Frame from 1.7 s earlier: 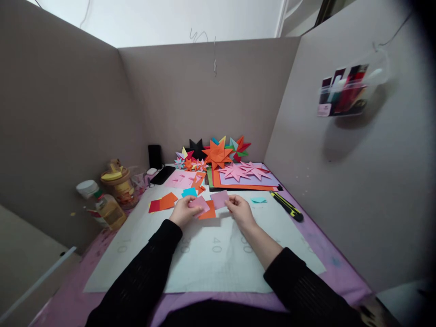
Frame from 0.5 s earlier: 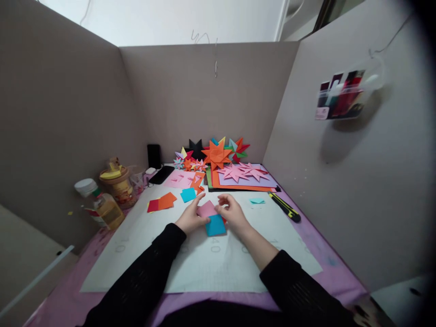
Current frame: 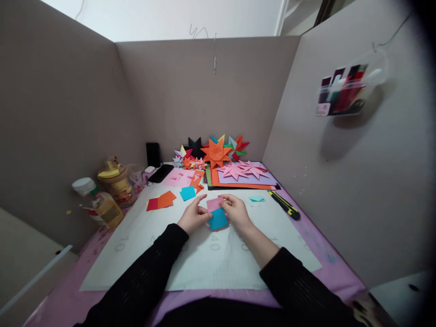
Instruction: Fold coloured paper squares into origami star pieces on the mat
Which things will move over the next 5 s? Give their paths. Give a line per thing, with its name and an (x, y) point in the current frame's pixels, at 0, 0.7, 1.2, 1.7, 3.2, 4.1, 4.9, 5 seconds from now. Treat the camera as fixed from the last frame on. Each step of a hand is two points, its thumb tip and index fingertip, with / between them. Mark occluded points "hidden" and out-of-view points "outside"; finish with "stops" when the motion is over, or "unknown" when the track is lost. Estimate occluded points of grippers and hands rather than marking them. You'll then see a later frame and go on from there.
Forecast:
pink paper square: (214, 204) (220, 206) (210, 215) (206, 208) (213, 208) stops
stack of blue and orange paper squares: (218, 220) (175, 195) (167, 204) stops
left hand: (213, 215)/(207, 196) (171, 193)/(166, 188) (209, 213)/(208, 208) (206, 209)/(204, 205) (212, 210)/(207, 213) (209, 207)/(207, 207) (205, 205)/(202, 209) (205, 204)/(201, 209)
right hand: (221, 201)/(219, 198) (225, 199)/(225, 194) (214, 210)/(212, 201) (217, 210)/(209, 208) (215, 206)/(221, 207) (216, 204)/(220, 199) stops

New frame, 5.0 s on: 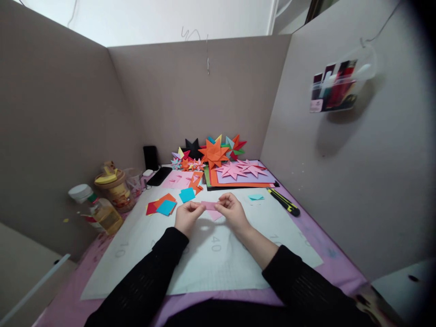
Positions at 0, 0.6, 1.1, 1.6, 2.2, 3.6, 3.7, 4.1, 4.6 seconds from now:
pink paper square: (210, 206) (209, 206) (212, 206) (212, 204) (212, 204) (210, 207) (211, 208) (212, 211) (200, 198)
left hand: (204, 206)/(201, 210) (204, 206)/(194, 207) (208, 211)/(202, 207) (209, 209)/(200, 209) (208, 210)/(200, 208) (201, 204)/(196, 197) (204, 206)/(200, 201) (209, 213)/(209, 208) (193, 199)/(186, 192)
right hand: (216, 205)/(221, 200) (216, 205)/(221, 200) (218, 203)/(223, 195) (210, 207)/(213, 210) (221, 198)/(222, 199) (212, 213)/(216, 216) stops

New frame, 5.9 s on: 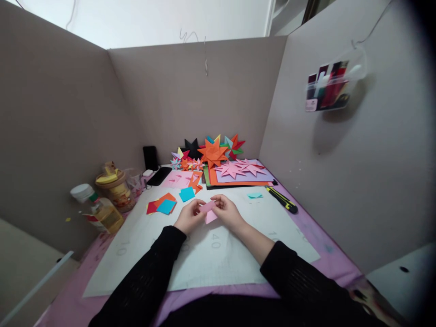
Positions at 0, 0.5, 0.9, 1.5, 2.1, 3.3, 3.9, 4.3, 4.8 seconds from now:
pink paper square: (208, 207) (203, 205) (203, 203) (193, 200) (201, 212) (201, 217) stops
left hand: (207, 212)/(206, 206) (203, 209)/(202, 204) (206, 211)/(206, 204) (191, 207)/(191, 200) (197, 215)/(197, 199) (197, 232)/(206, 229) (199, 230)/(207, 227) (199, 229)/(207, 226) (200, 229)/(209, 222)
right hand: (213, 208)/(211, 200) (218, 209)/(210, 203) (211, 211)/(209, 210) (213, 216)/(208, 214) (211, 217)/(203, 217) (208, 215)/(207, 217) stops

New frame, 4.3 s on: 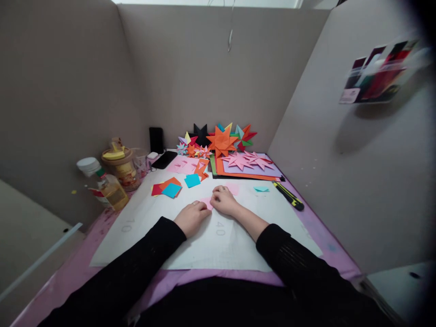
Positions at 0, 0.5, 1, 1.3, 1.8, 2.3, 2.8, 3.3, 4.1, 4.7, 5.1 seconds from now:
left hand: (205, 215)/(212, 213) (205, 214)/(214, 209) (205, 215)/(213, 212) (205, 215)/(213, 212) (205, 214)/(213, 211) (193, 207)/(200, 205) (202, 208)/(204, 208) (203, 211)/(202, 211) (202, 205)/(201, 207) (203, 205)/(202, 207) (200, 205)/(199, 204)
right hand: (212, 201)/(213, 203) (212, 201)/(213, 202) (212, 200)/(212, 202) (212, 199)/(213, 197) (218, 197)/(215, 191) (223, 209)/(211, 208) (217, 211)/(205, 210) (215, 215)/(206, 217) (218, 213)/(205, 211) (217, 214)/(206, 215) (214, 218)/(206, 218)

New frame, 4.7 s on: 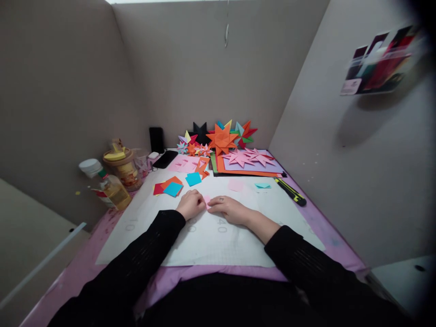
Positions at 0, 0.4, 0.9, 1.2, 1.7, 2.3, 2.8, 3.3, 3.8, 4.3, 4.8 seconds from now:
pink paper square: (207, 203) (206, 203) (204, 203) (201, 199) (195, 192) (201, 205) (197, 197) (202, 203) (202, 201) (199, 201) (195, 198)
left hand: (204, 203)/(203, 205) (201, 203)/(200, 202) (199, 203)/(200, 203) (197, 197)/(197, 196) (201, 197)/(197, 186) (201, 202)/(198, 193) (198, 196)/(193, 190) (202, 201)/(200, 193) (194, 194)/(193, 188) (198, 196)/(197, 190) (195, 191)/(192, 190)
right hand: (218, 212)/(207, 213) (215, 215)/(207, 215) (221, 214)/(210, 213) (212, 210)/(204, 206) (202, 194)/(204, 187) (205, 196)/(208, 188) (203, 198)/(205, 191) (204, 196)/(205, 199) (206, 192)/(208, 196) (202, 198)/(204, 203) (203, 194)/(204, 193)

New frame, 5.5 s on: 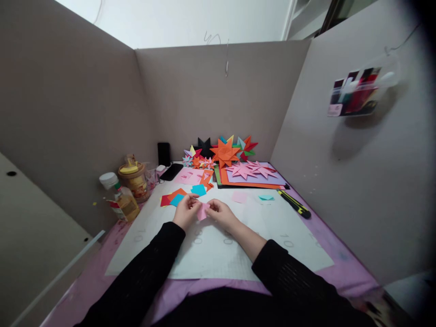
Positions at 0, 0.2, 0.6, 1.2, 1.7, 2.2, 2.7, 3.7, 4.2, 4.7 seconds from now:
pink paper square: (203, 212) (204, 210) (205, 205) (206, 200) (205, 201) (207, 205) (207, 206) (207, 208) (208, 208) (213, 205)
left hand: (202, 203)/(199, 197) (204, 205)/(202, 197) (204, 206)/(205, 206) (204, 207)/(203, 205) (205, 205)/(199, 207) (206, 205)/(205, 204) (207, 206)/(206, 208) (207, 207)/(207, 210) (208, 207)/(207, 211) (210, 209)/(208, 207)
right hand: (207, 210)/(208, 211) (210, 205)/(211, 207) (210, 204)/(211, 204) (212, 202)/(214, 202) (213, 200)/(216, 201) (212, 205)/(212, 205) (211, 207)/(210, 205) (209, 208)/(213, 202) (210, 206)/(210, 205) (217, 198)/(217, 202)

